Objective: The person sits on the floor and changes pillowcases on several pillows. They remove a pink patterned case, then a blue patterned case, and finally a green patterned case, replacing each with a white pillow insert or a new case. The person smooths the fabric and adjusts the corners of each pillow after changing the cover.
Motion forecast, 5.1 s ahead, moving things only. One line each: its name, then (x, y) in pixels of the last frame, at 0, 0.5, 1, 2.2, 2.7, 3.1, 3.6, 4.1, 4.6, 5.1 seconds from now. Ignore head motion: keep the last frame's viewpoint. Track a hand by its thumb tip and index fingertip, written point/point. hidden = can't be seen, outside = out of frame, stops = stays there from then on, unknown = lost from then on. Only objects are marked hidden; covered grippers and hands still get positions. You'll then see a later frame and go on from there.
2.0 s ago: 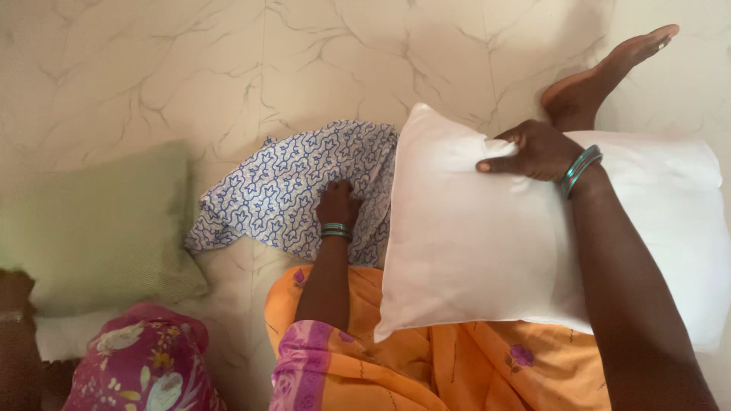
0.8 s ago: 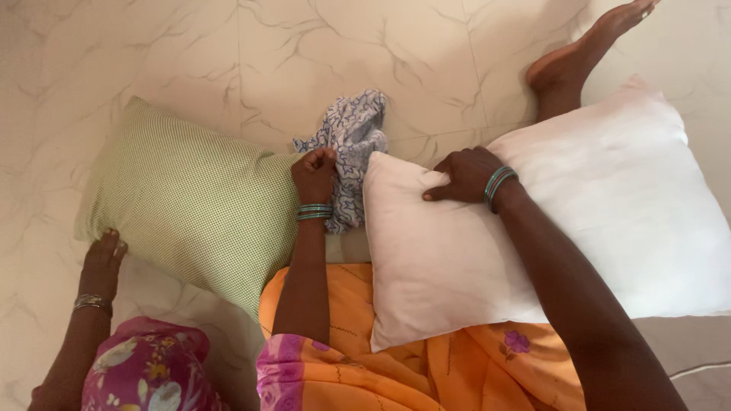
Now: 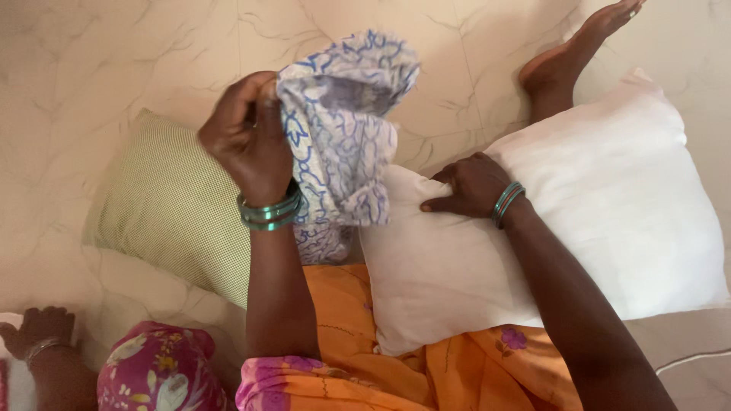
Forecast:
white pillow insert: (543, 223) (540, 228) (540, 224) (525, 230) (523, 237) (519, 228) stops
blue and white patterned pillowcase: (343, 137) (324, 182) (282, 115) (354, 156) (338, 163) (344, 167) (348, 163) (255, 96) (358, 180) (351, 174)
left hand: (284, 92)/(288, 92) (283, 119)/(282, 113) (208, 34)/(197, 28) (399, 182)/(392, 166) (278, 129)/(280, 119) (272, 135)/(269, 137) (264, 162)/(259, 152) (145, 157)/(135, 131) (294, 184)/(296, 171) (269, 180)/(275, 166)
right hand: (426, 212)/(433, 187) (443, 212)/(447, 184) (444, 214)/(447, 188) (413, 177)/(410, 145) (416, 196)/(418, 180) (427, 146)/(423, 145) (413, 132)/(421, 123) outside (420, 133)/(403, 123) (411, 118)/(398, 116)

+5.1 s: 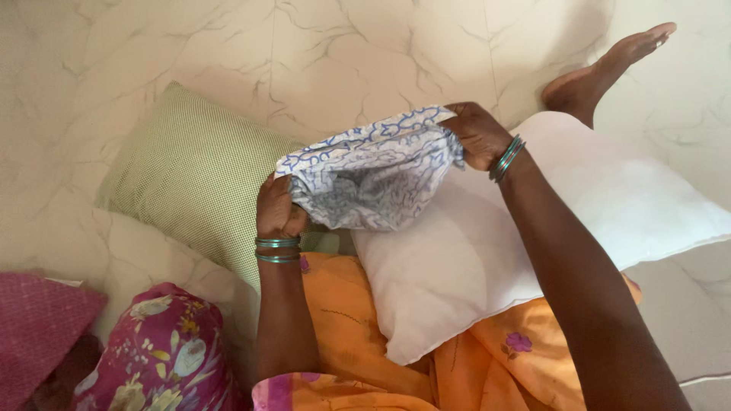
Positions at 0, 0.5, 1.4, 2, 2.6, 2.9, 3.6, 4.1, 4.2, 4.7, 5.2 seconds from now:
white pillow insert: (531, 228) (531, 228) (533, 212) (555, 234) (555, 221) (570, 218) (566, 210) (561, 202) (560, 201) (562, 200) (564, 207)
blue and white patterned pillowcase: (371, 171) (387, 174) (303, 174) (369, 201) (392, 193) (412, 158) (420, 157) (399, 162) (400, 166) (404, 176) (424, 174)
left hand: (291, 168)/(298, 156) (325, 200)/(337, 181) (266, 159)/(265, 152) (359, 253)/(373, 219) (353, 234)/(367, 194) (339, 204)/(327, 195) (410, 242)/(403, 234) (413, 209)/(406, 206) (406, 214)/(398, 212) (423, 238)/(420, 215) (482, 267)/(482, 257)
right hand: (434, 123)/(422, 121) (440, 112)/(430, 104) (511, 147)/(546, 148) (464, 190)/(463, 161) (464, 186)/(456, 163) (513, 152)/(509, 137) (512, 119)/(512, 115) (446, 242)/(433, 202) (443, 220)/(439, 203) (435, 209)/(442, 196) (464, 190)/(473, 182)

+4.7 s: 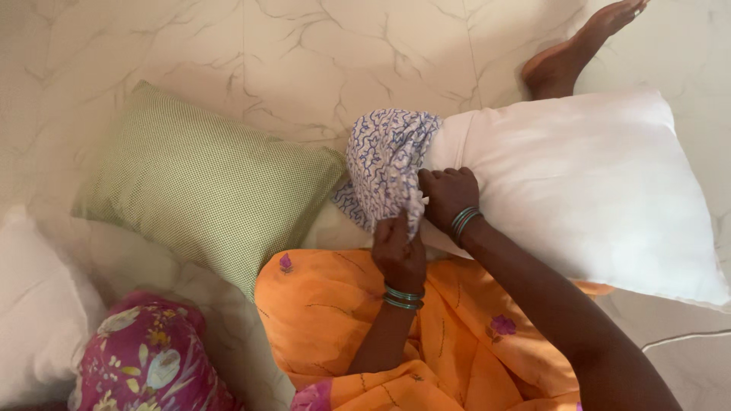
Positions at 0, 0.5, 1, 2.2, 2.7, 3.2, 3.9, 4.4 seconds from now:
white pillow insert: (548, 188) (549, 194) (543, 185) (539, 222) (531, 229) (518, 210) (518, 194) (526, 184)
blue and white patterned pillowcase: (386, 166) (407, 163) (378, 185) (346, 179) (342, 182) (377, 198) (400, 162) (394, 151)
left hand: (408, 230)/(404, 206) (469, 257)/(468, 247) (430, 240)/(423, 228) (378, 198)/(364, 172) (398, 168)/(398, 163) (476, 217)/(479, 199) (410, 239)/(401, 239) (393, 209)/(389, 211)
right hand: (421, 197)/(427, 184) (450, 177)/(459, 168) (429, 135)/(451, 89) (410, 180)/(434, 174) (406, 214)/(411, 191) (401, 197)/(404, 185) (457, 160)/(448, 151) (449, 233)/(476, 166)

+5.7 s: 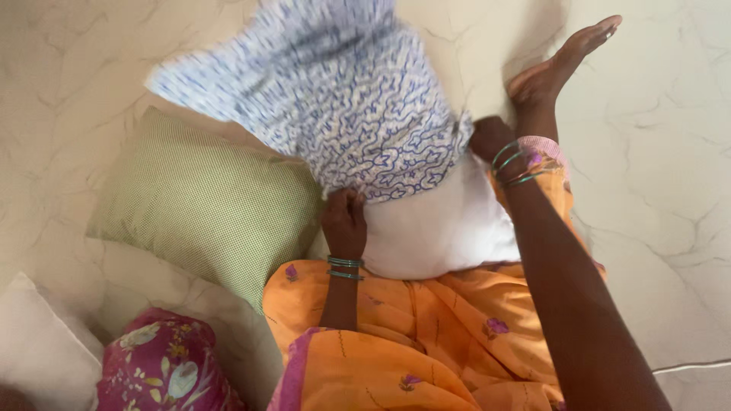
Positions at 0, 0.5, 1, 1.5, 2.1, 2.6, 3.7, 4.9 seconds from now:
white pillow insert: (411, 183) (414, 179) (407, 173) (400, 172) (406, 130) (420, 136) (408, 169) (416, 156)
blue and white patterned pillowcase: (337, 103) (363, 128) (361, 129) (336, 123) (426, 70) (422, 79) (329, 106) (363, 114)
left hand: (363, 193)/(356, 198) (365, 204)/(355, 203) (414, 221)/(401, 229) (443, 119)/(441, 119) (489, 169)/(488, 150) (370, 177)/(346, 170) (380, 146)/(364, 131) (499, 132)/(495, 132)
right hand: (469, 139)/(480, 134) (398, 236)/(423, 184) (412, 220)/(424, 185) (435, 183)/(476, 149) (433, 176)/(459, 161) (395, 229)/(406, 164) (489, 173)/(512, 156) (401, 206)/(403, 166)

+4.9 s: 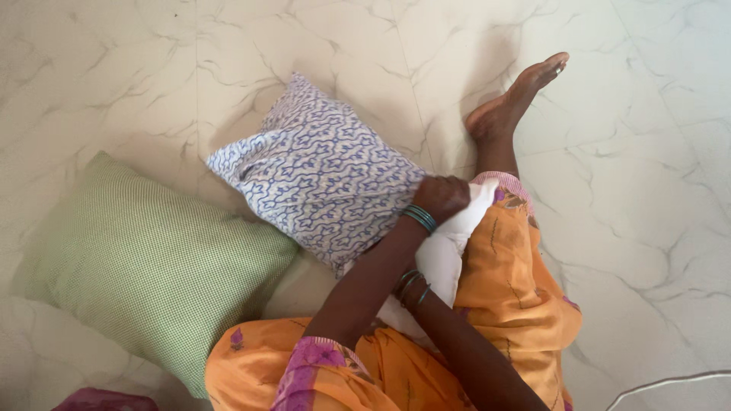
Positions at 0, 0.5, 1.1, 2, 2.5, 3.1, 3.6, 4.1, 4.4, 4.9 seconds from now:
white pillow insert: (377, 217) (374, 228) (373, 233) (364, 233) (353, 225) (357, 227) (361, 229) (348, 233) (343, 232) (362, 226)
blue and white patterned pillowcase: (320, 177) (316, 175) (324, 206) (306, 194) (319, 194) (319, 187) (322, 187) (315, 221) (311, 223) (316, 217)
left hand: (456, 189)/(452, 189) (324, 251)/(322, 247) (384, 310)/(380, 308) (396, 197)/(396, 194) (434, 221)/(434, 216) (341, 279)/(316, 265) (342, 284)/(335, 255) (377, 343)/(379, 335) (399, 342)/(399, 335) (352, 242)/(348, 238)
right hand: (365, 269)/(364, 228) (362, 261)/(368, 224) (372, 251)/(381, 220) (417, 213)/(424, 201) (415, 220)/(421, 211) (416, 218)/(471, 204) (411, 261)/(454, 231) (406, 242)/(446, 238) (417, 241)/(451, 229) (454, 201)/(478, 197)

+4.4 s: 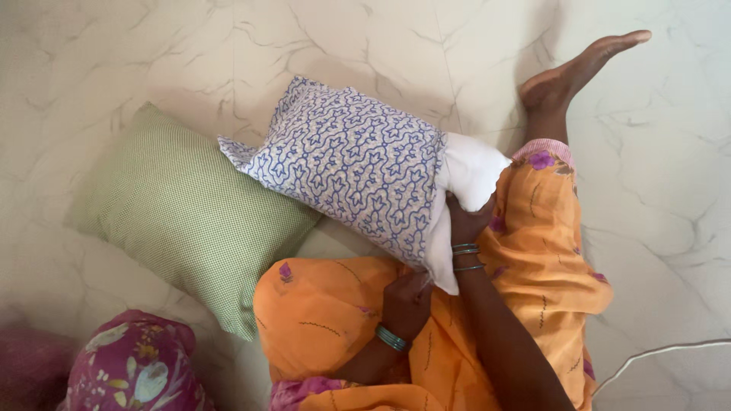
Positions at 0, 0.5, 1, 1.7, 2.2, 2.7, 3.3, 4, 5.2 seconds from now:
white pillow insert: (377, 177) (392, 176) (380, 181) (376, 181) (388, 171) (381, 170) (368, 160) (342, 209) (386, 126)
blue and white patterned pillowcase: (348, 163) (356, 155) (337, 159) (356, 156) (378, 153) (364, 150) (357, 150) (331, 203) (375, 121)
left hand: (430, 282)/(430, 276) (390, 181)/(386, 178) (421, 146)/(420, 144) (445, 196)/(445, 186) (430, 250)/(427, 251) (397, 243)/(386, 245) (391, 241)/(383, 239) (430, 310)/(424, 318) (474, 299)/(469, 299)
right hand: (448, 193)/(484, 182) (490, 153)/(514, 151) (460, 183)/(465, 162) (436, 181)/(448, 162) (467, 165)/(479, 159) (445, 226)/(479, 190) (434, 233)/(427, 204) (373, 275)/(376, 237) (475, 110)/(524, 101)

